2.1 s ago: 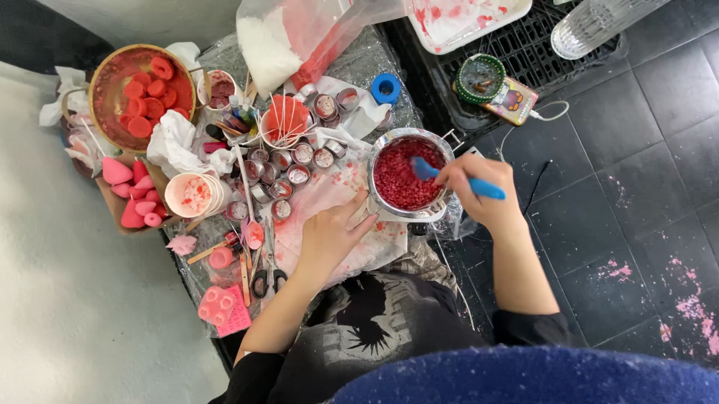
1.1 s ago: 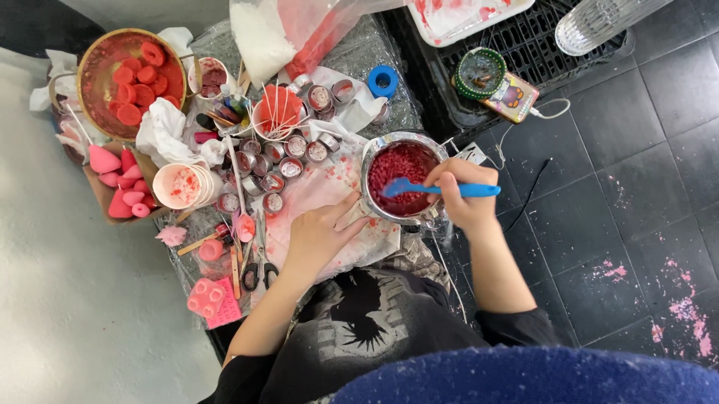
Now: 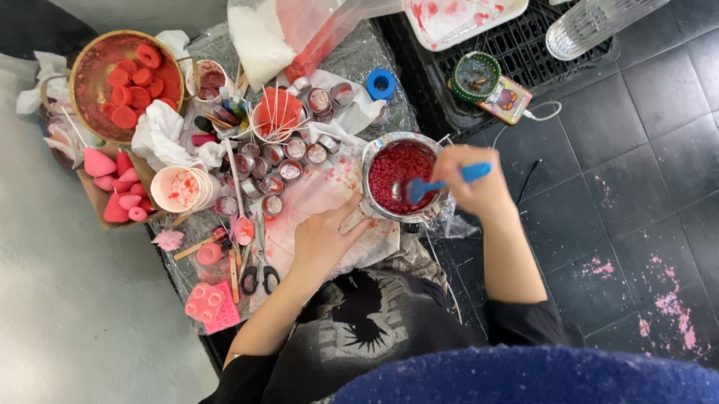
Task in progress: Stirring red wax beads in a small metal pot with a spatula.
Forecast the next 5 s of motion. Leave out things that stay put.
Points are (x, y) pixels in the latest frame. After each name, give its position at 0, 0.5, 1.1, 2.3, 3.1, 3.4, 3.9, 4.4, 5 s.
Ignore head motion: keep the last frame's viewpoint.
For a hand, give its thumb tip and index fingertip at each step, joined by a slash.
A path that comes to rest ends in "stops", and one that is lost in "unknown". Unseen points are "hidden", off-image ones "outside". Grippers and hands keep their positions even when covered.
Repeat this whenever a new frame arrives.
blue silicone spatula: (447, 182) (441, 178) (450, 167) (462, 174) (445, 182) (442, 172) (438, 178) (464, 160) (458, 163)
right hand: (441, 163)/(445, 179) (439, 158)/(439, 175) (446, 137)/(445, 163) (448, 151)/(450, 165) (444, 158)/(435, 180) (433, 159)/(433, 167) (426, 181)/(429, 181) (456, 141)/(459, 153) (459, 142)/(450, 157)

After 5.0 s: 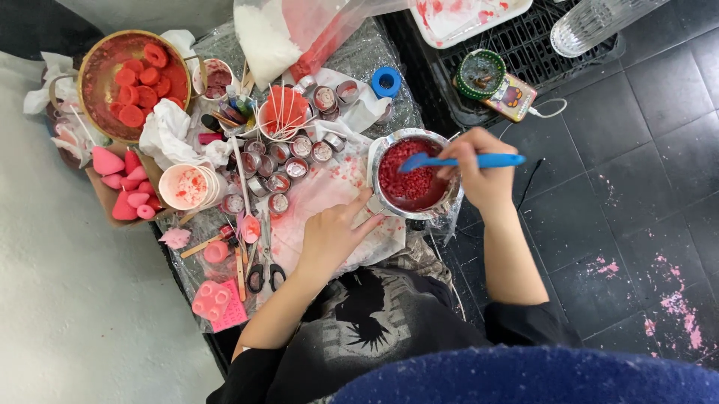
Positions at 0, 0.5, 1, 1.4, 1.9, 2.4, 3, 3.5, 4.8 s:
blue silicone spatula: (461, 162) (466, 171) (449, 174) (460, 157) (450, 164) (445, 162) (448, 154) (443, 159) (468, 145)
right hand: (462, 141)/(452, 156) (464, 141)/(456, 169) (442, 152)/(436, 175) (460, 128)/(449, 155) (444, 144)/(441, 164) (439, 141)/(437, 163) (442, 130)/(439, 152) (432, 137)/(434, 161) (459, 140)/(468, 138)

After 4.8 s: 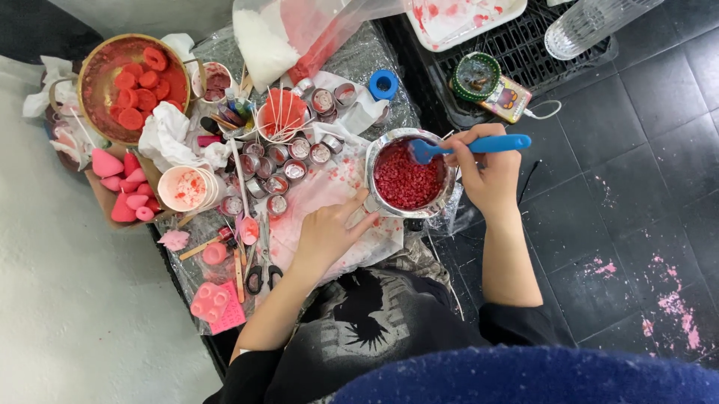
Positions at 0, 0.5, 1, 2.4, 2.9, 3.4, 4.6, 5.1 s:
blue silicone spatula: (466, 147) (424, 155) (473, 156) (459, 169) (454, 185) (458, 184) (464, 166) (473, 177)
right hand: (457, 142)/(466, 140) (418, 159)/(417, 155) (469, 138)/(469, 152) (453, 172)/(454, 169) (454, 172)/(452, 176) (456, 182)/(456, 183) (460, 148)/(455, 169) (466, 156)/(453, 166)

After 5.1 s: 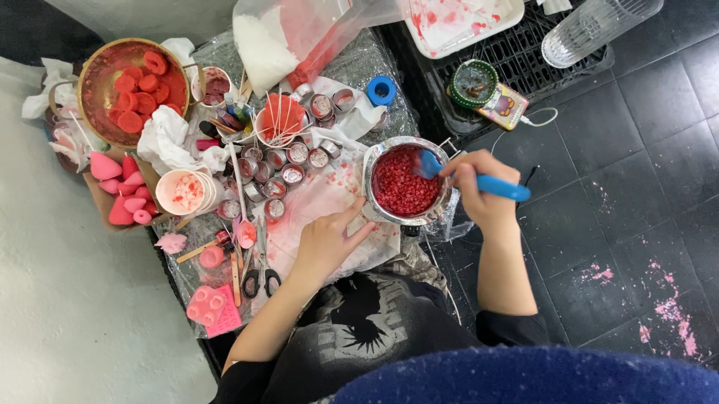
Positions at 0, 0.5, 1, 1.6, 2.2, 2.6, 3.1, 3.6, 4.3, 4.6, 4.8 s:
blue silicone spatula: (472, 180) (461, 185) (448, 204) (471, 173) (440, 183) (498, 178) (497, 182) (506, 176) (508, 179) (496, 181) (485, 185)
left hand: (372, 227)/(363, 199) (376, 228)/(365, 200) (375, 228)/(365, 201) (375, 227)/(364, 200) (374, 227)/(364, 201) (373, 226)/(364, 200) (372, 225)/(364, 199) (373, 225)/(364, 199) (372, 230)/(359, 186) (379, 211)/(373, 181) (414, 201)/(420, 180)
right hand: (464, 159)/(452, 169) (450, 168)/(444, 183) (434, 192)/(444, 203) (462, 157)/(452, 171) (429, 169)/(424, 189) (497, 157)/(484, 178) (497, 160)/(485, 179) (520, 154)/(498, 171) (559, 171)/(521, 171) (547, 170)/(510, 173) (522, 173)/(494, 178)

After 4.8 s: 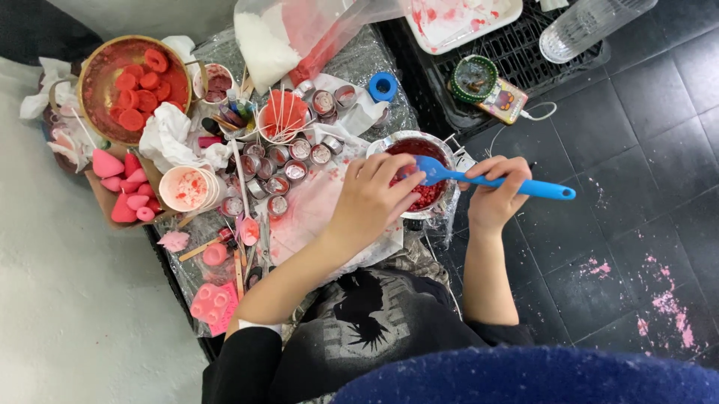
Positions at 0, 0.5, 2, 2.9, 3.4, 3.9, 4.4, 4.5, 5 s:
blue silicone spatula: (485, 181) (482, 184) (476, 196) (478, 189) (477, 189) (478, 190) (475, 192) (473, 193) (470, 187)
left hand: (415, 197)/(420, 176) (422, 194)/(422, 182) (414, 191)/(413, 184) (413, 192)/(415, 180) (408, 194)/(404, 158) (410, 196)/(407, 159) (415, 193)/(419, 178) (415, 192)/(418, 179) (407, 185)/(405, 163)
right hand: (522, 168)/(494, 174) (528, 173)/(492, 179) (518, 186)/(483, 195) (524, 177)/(486, 182) (525, 179)/(487, 184) (522, 183)/(486, 185) (518, 184)/(481, 185) (516, 185)/(479, 187) (464, 190)/(471, 184)

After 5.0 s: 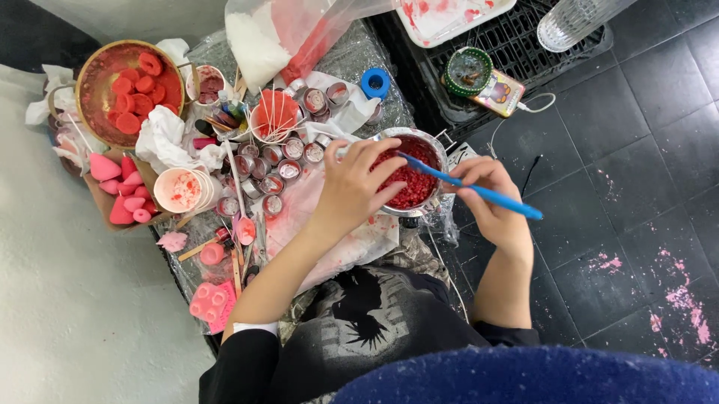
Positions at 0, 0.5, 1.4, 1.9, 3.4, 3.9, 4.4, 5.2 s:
blue silicone spatula: (466, 184) (458, 188) (478, 179) (479, 179) (471, 170) (483, 178) (472, 162) (438, 164)
left hand: (402, 184)/(399, 161) (405, 182)/(403, 172) (393, 179)/(390, 170) (397, 182)/(392, 176) (392, 177)/(395, 168) (371, 189)/(372, 171) (376, 220)/(367, 198) (379, 221)/(364, 210)
right hand: (461, 188)/(467, 181) (455, 196)/(454, 191) (490, 174)/(491, 151) (492, 173)/(493, 144) (485, 163)/(484, 151) (494, 172)/(495, 164) (479, 155)/(484, 148) (439, 158)/(435, 156)

